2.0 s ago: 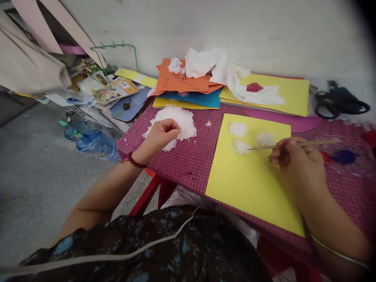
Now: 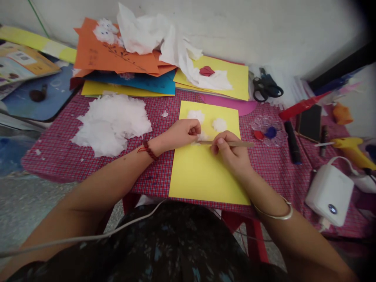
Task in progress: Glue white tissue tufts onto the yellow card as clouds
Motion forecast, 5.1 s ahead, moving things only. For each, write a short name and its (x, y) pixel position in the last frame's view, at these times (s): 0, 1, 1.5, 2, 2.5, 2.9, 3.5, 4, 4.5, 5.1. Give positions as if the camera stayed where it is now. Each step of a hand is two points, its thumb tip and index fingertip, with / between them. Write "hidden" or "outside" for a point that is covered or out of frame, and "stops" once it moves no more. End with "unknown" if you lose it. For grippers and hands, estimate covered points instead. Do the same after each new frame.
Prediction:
flat wooden stick: (225, 143) (236, 140) (210, 158) (223, 141) (228, 138) (243, 132) (235, 131) stops
small white tissue piece: hidden hidden hidden hidden hidden hidden hidden hidden (109, 149) (160, 139)
left hand: (195, 137)/(198, 136) (196, 129)/(200, 129) (195, 135)/(196, 134) (193, 138)/(198, 138) (194, 140)/(195, 138) (192, 137)/(193, 140) (108, 86)/(116, 103) (116, 157)/(115, 147) (103, 146)/(104, 150) (160, 140)/(153, 137)
right hand: (218, 138)/(216, 147) (230, 133)/(225, 142) (203, 155)/(202, 158) (213, 141)/(212, 142) (220, 136)/(219, 138) (240, 126)/(235, 133) (230, 128)/(226, 131) (228, 129)/(225, 133) (229, 127)/(224, 133) (232, 126)/(229, 132)

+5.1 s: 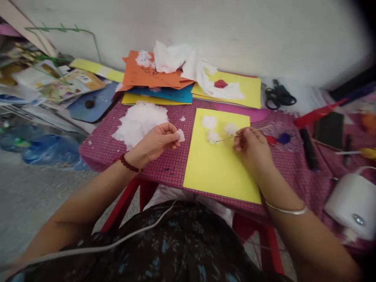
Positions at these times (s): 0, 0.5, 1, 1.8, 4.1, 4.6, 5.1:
flat wooden stick: (243, 134) (238, 137) (238, 135) (236, 142) hidden hidden hidden
small white tissue piece: (180, 136) (206, 127) (207, 138) (213, 138) hidden hidden hidden
left hand: (180, 136)/(175, 134) (205, 128)/(204, 128) (206, 140)/(210, 138) (206, 138)/(211, 137) (169, 155)/(174, 159) (132, 127)/(133, 123) (125, 106)/(123, 110)
right hand: (242, 128)/(239, 134) (237, 130)/(233, 139) (236, 128)/(233, 135) (228, 140)/(227, 146) unknown

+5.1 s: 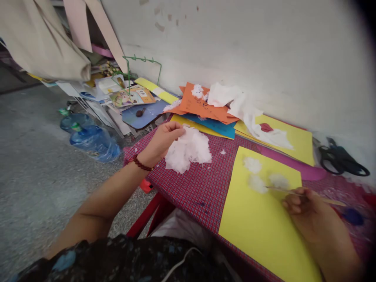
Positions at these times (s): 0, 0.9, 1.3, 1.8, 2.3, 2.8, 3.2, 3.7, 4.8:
flat wooden stick: hidden (295, 198) (301, 196) (300, 194) (298, 201) (277, 210) (318, 203) (305, 194) (303, 194)
small white tissue piece: (184, 132) (265, 176) (257, 183) (258, 186) (259, 185) (263, 185) (258, 183) hidden hidden
left hand: (185, 132)/(182, 135) (264, 171)/(260, 172) (256, 179)/(253, 180) (252, 184)/(254, 184) (256, 182)/(256, 181) (257, 180)/(257, 180) (250, 178)/(255, 179) (219, 125)/(223, 125) (235, 159)/(232, 159)

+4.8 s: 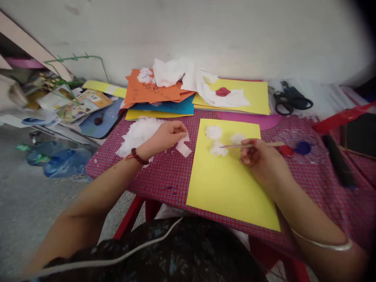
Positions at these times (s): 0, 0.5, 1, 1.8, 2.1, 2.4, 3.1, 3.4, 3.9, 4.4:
flat wooden stick: (253, 146) (253, 145) (256, 144) (257, 148) (255, 149) (252, 152) (265, 147) (259, 149) (257, 151) (255, 152)
small white tissue piece: (184, 139) (181, 134) (189, 148) (221, 153) (222, 152) (218, 151) hidden hidden hidden hidden
small white tissue piece: (184, 149) (191, 145) (191, 145) (191, 145) (191, 145) (191, 145) (191, 145) (188, 148) (188, 143) (211, 141)
left hand: (187, 135)/(186, 136) (182, 137)/(186, 128) (189, 146)/(189, 148) (215, 155)/(214, 156) (216, 153)/(215, 153) (208, 144)/(209, 148) (198, 137)/(202, 139) (184, 151)/(187, 146) (184, 142)/(181, 148) (210, 144)/(207, 141)
right hand: (252, 140)/(244, 143) (252, 139)/(244, 143) (255, 137)/(249, 143) (254, 138)/(250, 148) (248, 140)/(244, 150) (242, 148)/(237, 155) (260, 140)/(254, 149) (252, 143)/(246, 151) (247, 146)/(243, 154) (247, 146)/(244, 156)

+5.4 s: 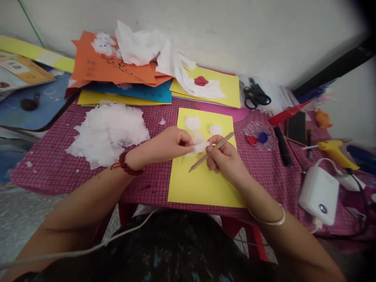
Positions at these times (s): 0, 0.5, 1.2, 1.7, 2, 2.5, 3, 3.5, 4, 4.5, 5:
flat wooden stick: (211, 152) (213, 151) (226, 151) (225, 149) (227, 148) (235, 149) (232, 151) (225, 156) (217, 162) (238, 153) (234, 149)
small white tissue piece: (200, 147) (204, 146) (188, 138) (185, 147) (198, 149) (201, 142) (199, 143) (199, 142) (198, 142) (198, 142) hidden
left hand: (191, 149)/(188, 154) (203, 146)/(200, 144) (187, 137)/(185, 138) (182, 149)/(183, 149) (193, 150)/(194, 151) (194, 144)/(194, 147) (193, 146)/(192, 147) (193, 144)/(193, 147) (194, 134)/(193, 138) (192, 132)/(191, 137) (163, 135)/(163, 130)
right hand: (205, 146)/(208, 147) (207, 146)/(210, 147) (222, 148)/(220, 151) (222, 147)/(219, 149) (224, 146)/(220, 147) (234, 146)/(231, 148) (230, 149)/(226, 150) (220, 155)/(215, 155) (215, 164)/(207, 163) (232, 152)/(228, 153) (232, 146)/(229, 148)

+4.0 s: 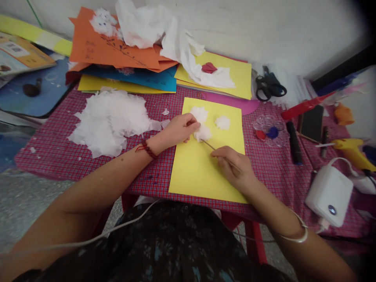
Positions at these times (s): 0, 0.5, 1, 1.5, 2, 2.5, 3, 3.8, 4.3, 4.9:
flat wooden stick: (222, 157) (245, 148) (241, 143) (228, 143) (230, 141) (226, 146) (232, 143) (224, 154) (221, 155) (240, 145)
small white tissue piece: (166, 124) (166, 124) (166, 125) (177, 128) (197, 145) (188, 144) (199, 138) (203, 134) (194, 139) (190, 141)
left hand: (199, 126)/(197, 130) (196, 124)/(195, 129) (165, 126)/(166, 121) (177, 129)/(175, 127) (195, 142)/(196, 144) (185, 141)/(189, 143) (195, 137)/(198, 139) (198, 131)/(199, 134) (190, 138)/(189, 135) (185, 137)/(188, 133)
right hand: (219, 158)/(211, 157) (239, 146)/(234, 147) (240, 139)/(236, 142) (224, 140)/(220, 142) (227, 138)/(223, 140) (222, 144)/(217, 146) (229, 140)/(224, 143) (219, 153)/(212, 152) (216, 155)/(209, 154) (235, 142)/(229, 144)

